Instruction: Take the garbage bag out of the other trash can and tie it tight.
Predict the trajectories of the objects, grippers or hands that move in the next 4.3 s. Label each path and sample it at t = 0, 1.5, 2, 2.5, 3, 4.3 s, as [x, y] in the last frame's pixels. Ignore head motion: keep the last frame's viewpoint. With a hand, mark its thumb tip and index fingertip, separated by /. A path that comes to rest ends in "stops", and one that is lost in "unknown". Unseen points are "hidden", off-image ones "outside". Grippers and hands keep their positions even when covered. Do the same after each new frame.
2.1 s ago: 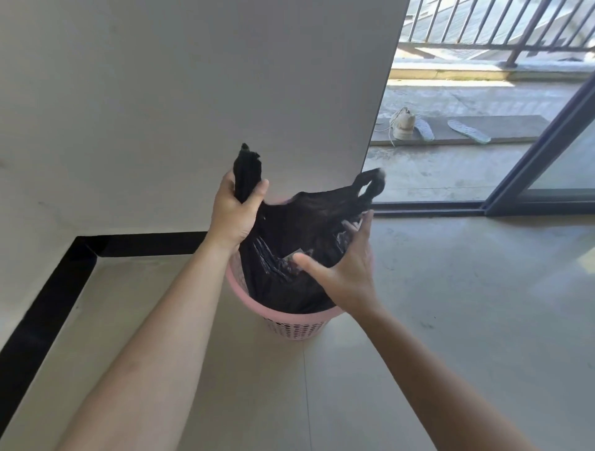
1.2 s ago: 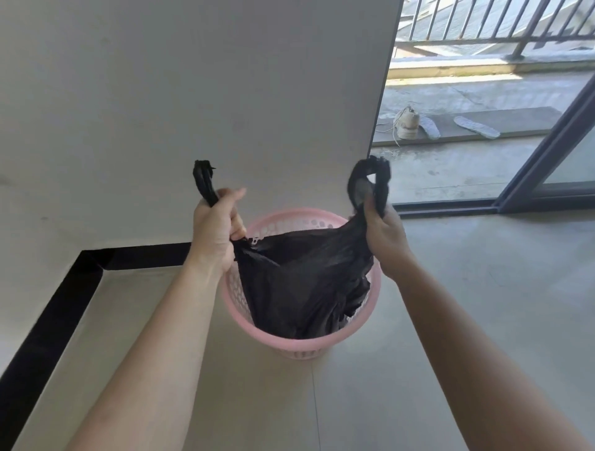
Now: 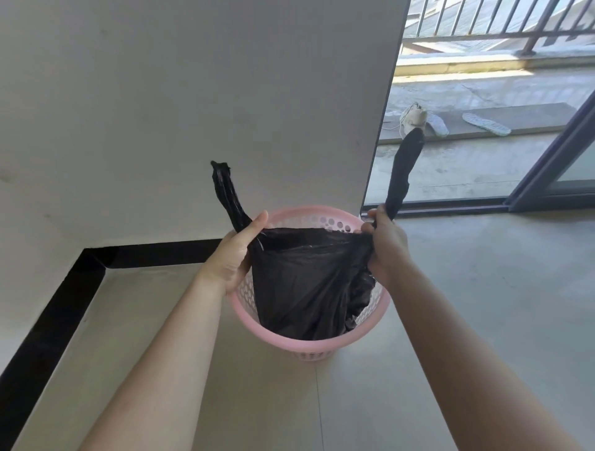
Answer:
filled black garbage bag: [309, 282] [310, 307] [315, 305] [317, 296] [309, 302] [311, 300]
left hand: [266, 211]/[277, 225] [268, 228]/[273, 241] [275, 219]/[280, 239] [268, 216]/[283, 221] [271, 245]/[272, 242] [269, 257]/[255, 248]
right hand: [379, 204]/[364, 215] [312, 265]/[330, 277] [338, 210]/[320, 231] [322, 206]/[318, 202] [314, 254]/[306, 227] [347, 223]/[331, 227]

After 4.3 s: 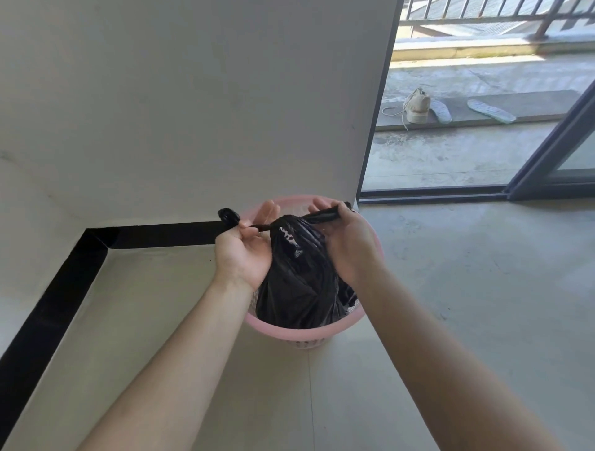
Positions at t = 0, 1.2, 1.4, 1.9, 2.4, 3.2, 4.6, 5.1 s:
filled black garbage bag: [300, 277] [311, 285] [312, 287] [311, 284] [310, 288] [312, 285] stops
left hand: [261, 236]/[247, 226] [271, 211]/[271, 213] [291, 242]/[283, 246] [292, 237]/[290, 244] [272, 232]/[281, 236] [282, 238]/[286, 240] [299, 235]/[307, 241] [284, 225]/[287, 230]
right hand: [338, 205]/[321, 208] [322, 210]/[336, 194] [354, 234]/[350, 235] [324, 239]/[321, 239] [312, 244]/[311, 247] [312, 235]/[307, 234] [332, 208]/[322, 216] [329, 210]/[321, 217]

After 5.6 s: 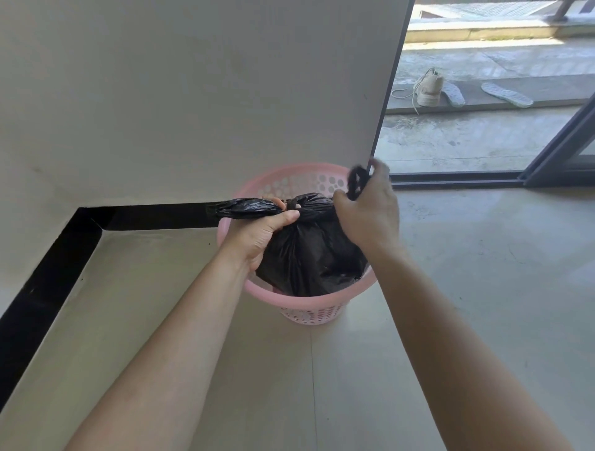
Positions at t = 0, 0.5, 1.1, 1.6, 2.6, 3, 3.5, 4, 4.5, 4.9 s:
filled black garbage bag: [311, 251] [314, 265] [313, 267] [313, 267] [313, 269] [312, 267] [311, 266] [311, 273] [310, 80] hidden
left hand: [297, 220]/[285, 209] [310, 235]/[297, 224] [293, 213]/[286, 206] [289, 215]/[294, 205] [301, 212]/[301, 204] [270, 191]/[287, 207] [270, 202]/[274, 211] [283, 199]/[286, 212] outside unknown
right hand: [340, 193]/[365, 163] [335, 221]/[327, 211] [306, 216]/[303, 221] [301, 220]/[303, 219] [318, 210]/[317, 211] [318, 211]/[329, 207] [347, 215]/[344, 207] [336, 215]/[337, 229] outside/[365, 21] unknown

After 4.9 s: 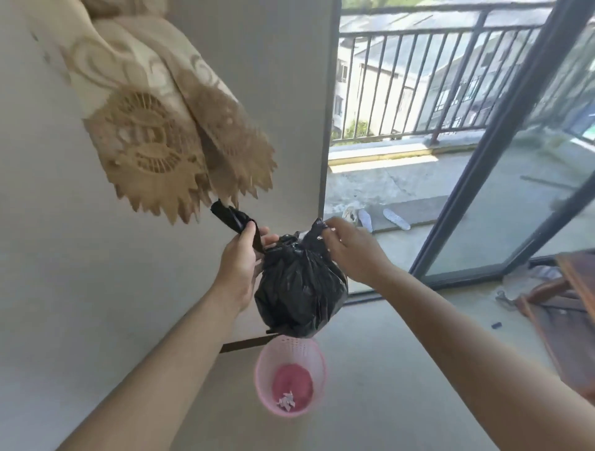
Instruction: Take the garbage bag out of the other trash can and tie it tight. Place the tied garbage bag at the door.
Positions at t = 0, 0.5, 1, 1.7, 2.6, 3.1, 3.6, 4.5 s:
filled black garbage bag: [300, 286] outside hidden hidden hidden hidden hidden hidden
left hand: [253, 225]/[270, 234] outside unknown
right hand: [327, 228]/[322, 232] outside unknown

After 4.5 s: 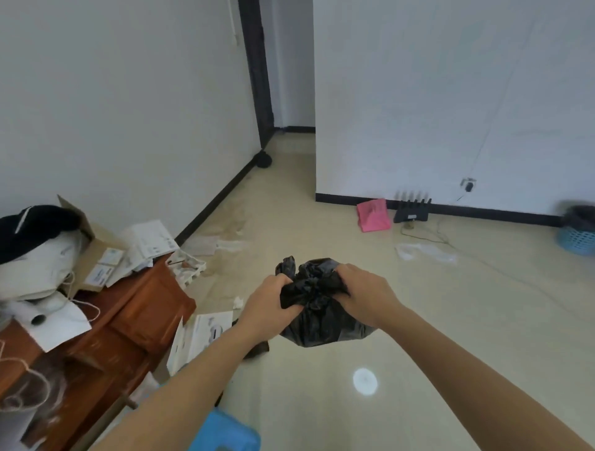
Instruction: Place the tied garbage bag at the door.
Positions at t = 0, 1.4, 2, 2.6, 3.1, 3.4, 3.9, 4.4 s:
filled black garbage bag: [319, 305] [261, 111] [261, 102] [257, 109] [260, 140] [262, 164] [264, 173] [264, 173]
left hand: [304, 302]/[295, 291] [255, 100]/[253, 95] [255, 89]/[254, 87] [250, 98]/[249, 96] [252, 128]/[252, 127] [253, 152]/[253, 153] [254, 146]/[252, 148] [249, 97]/[245, 98]
right hand: [333, 289]/[335, 276] [266, 98]/[265, 98] [265, 92]/[263, 91] [261, 97]/[259, 98] [263, 127]/[261, 128] [264, 152]/[263, 153] [262, 146]/[262, 148] [254, 97]/[253, 96]

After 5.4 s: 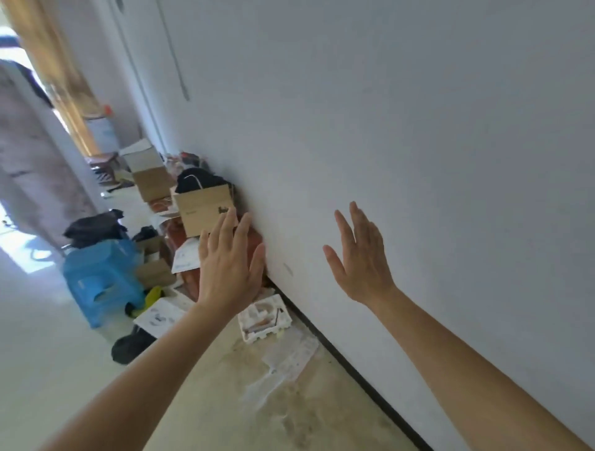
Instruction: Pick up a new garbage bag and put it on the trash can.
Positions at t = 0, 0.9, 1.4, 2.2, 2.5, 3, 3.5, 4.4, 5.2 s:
empty black garbage bag: [94, 228] [94, 228] [94, 228] [94, 228] [94, 228] [94, 228] [94, 228] [83, 225] [52, 215]
left hand: [260, 244]/[245, 218] outside outside outside outside [11, 173]/[18, 172] [57, 188]/[65, 185] [75, 221]/[78, 220] [42, 205]/[46, 202]
right hand: [329, 247]/[340, 214] [40, 225]/[36, 203] [20, 216]/[23, 202] outside [5, 188]/[14, 181] [44, 175]/[54, 170] [72, 192]/[83, 190] [80, 221]/[87, 225] [55, 218]/[59, 221]

